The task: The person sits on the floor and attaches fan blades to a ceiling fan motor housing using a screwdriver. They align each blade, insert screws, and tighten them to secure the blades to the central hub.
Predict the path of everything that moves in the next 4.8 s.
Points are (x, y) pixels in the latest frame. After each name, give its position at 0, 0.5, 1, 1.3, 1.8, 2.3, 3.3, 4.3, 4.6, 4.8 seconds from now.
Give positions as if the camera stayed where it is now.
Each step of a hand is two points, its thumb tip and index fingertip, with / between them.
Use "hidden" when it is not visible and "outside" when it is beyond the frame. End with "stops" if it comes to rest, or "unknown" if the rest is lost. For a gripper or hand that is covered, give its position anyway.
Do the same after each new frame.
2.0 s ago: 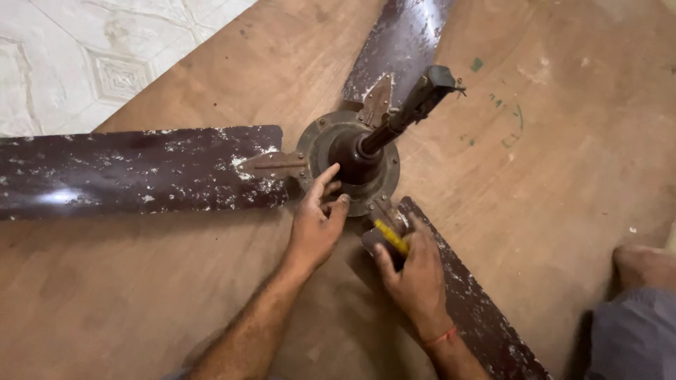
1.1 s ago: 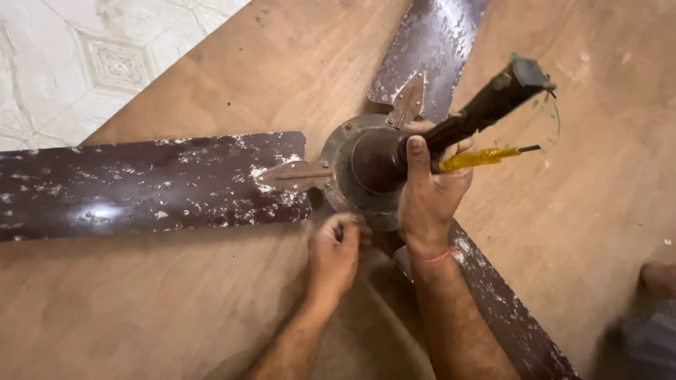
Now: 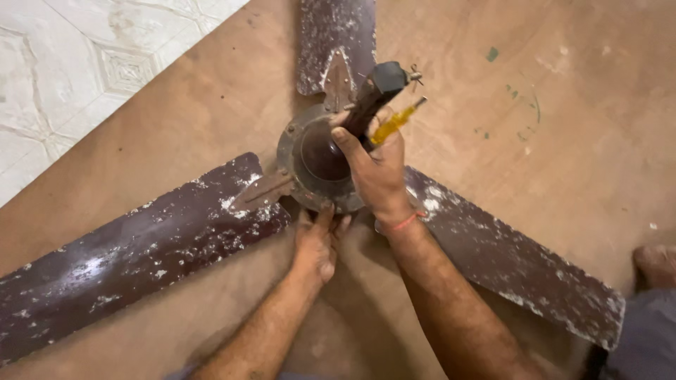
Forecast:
brown three-blade ceiling fan: (328, 157) (334, 152) (340, 162) (335, 160) (337, 161) (337, 161) (333, 171) (338, 170) stops
yellow screwdriver: (394, 123) (389, 113) (412, 223) (349, 272) (346, 272) (344, 276) (338, 275) (336, 273) (331, 250) (329, 211)
left hand: (330, 204)/(322, 192) (335, 199)/(338, 202) (352, 204)/(354, 218) (348, 208)/(350, 213) (351, 223)/(352, 228) (337, 223)/(341, 223) (261, 220)/(224, 186) (272, 184)/(252, 163) (278, 191)/(262, 169) (281, 195)/(263, 171)
right hand: (336, 130)/(339, 122) (333, 129)/(340, 111) (403, 229)/(382, 236) (349, 287)/(360, 288) (350, 283)/(353, 265) (349, 291)/(352, 270) (346, 293)/(351, 273) (343, 290)/(345, 269) (336, 261)/(342, 248) (331, 222)/(338, 208)

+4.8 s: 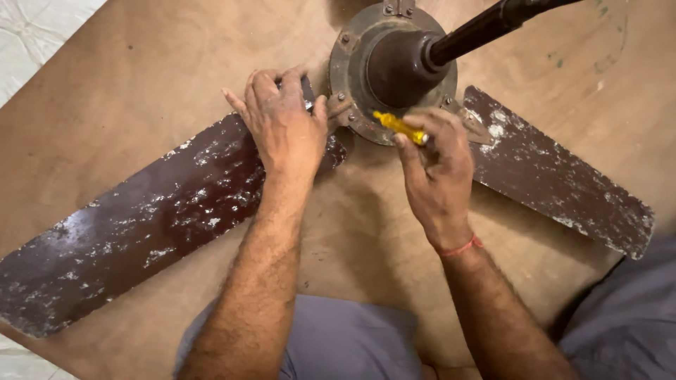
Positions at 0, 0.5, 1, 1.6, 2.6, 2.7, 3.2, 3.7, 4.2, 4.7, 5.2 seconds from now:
brown three-blade ceiling fan: (394, 74) (391, 74) (391, 75) (392, 81) (398, 88) (398, 89) (397, 90) (395, 87) (395, 89) (398, 93) (395, 96)
yellow screwdriver: (399, 127) (382, 111) (373, 106) (377, 111) (381, 115) (378, 115) (376, 115) (371, 116) (375, 111) (383, 113) (404, 108)
left hand: (322, 104)/(301, 71) (333, 110)/(299, 72) (339, 118)/(305, 75) (342, 120)/(308, 77) (344, 124)/(314, 80) (343, 123)/(315, 79) (343, 128)/(317, 79) (342, 122)/(313, 78) (342, 125)/(314, 81) (345, 124)/(318, 81) (342, 124)/(320, 85)
right hand: (401, 141)/(411, 123) (382, 111)/(392, 101) (365, 110)/(382, 88) (368, 110)/(389, 106) (370, 121)/(386, 105) (366, 119)/(383, 104) (366, 119)/(381, 105) (363, 119)/(373, 97) (367, 117)/(377, 88) (374, 120)/(389, 93) (396, 111)/(412, 96)

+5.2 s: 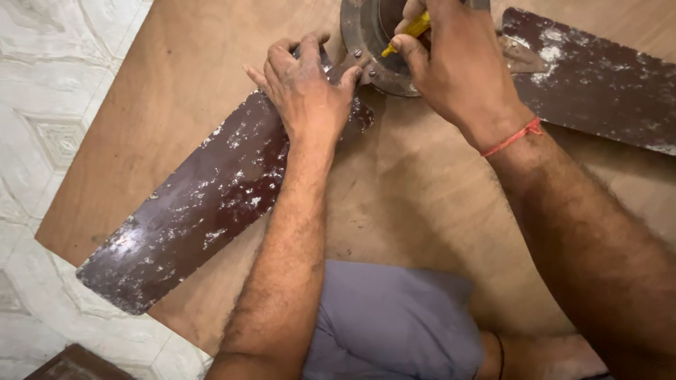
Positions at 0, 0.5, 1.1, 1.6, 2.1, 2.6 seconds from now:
yellow screwdriver: (408, 33) (400, 47) (390, 49) (378, 65) stops
right hand: (401, 40)/(414, 15) (388, 52)/(404, 33) (379, 55)/(390, 35) (370, 52)/(401, 39) (384, 51)/(376, 46) (393, 59)/(378, 48)

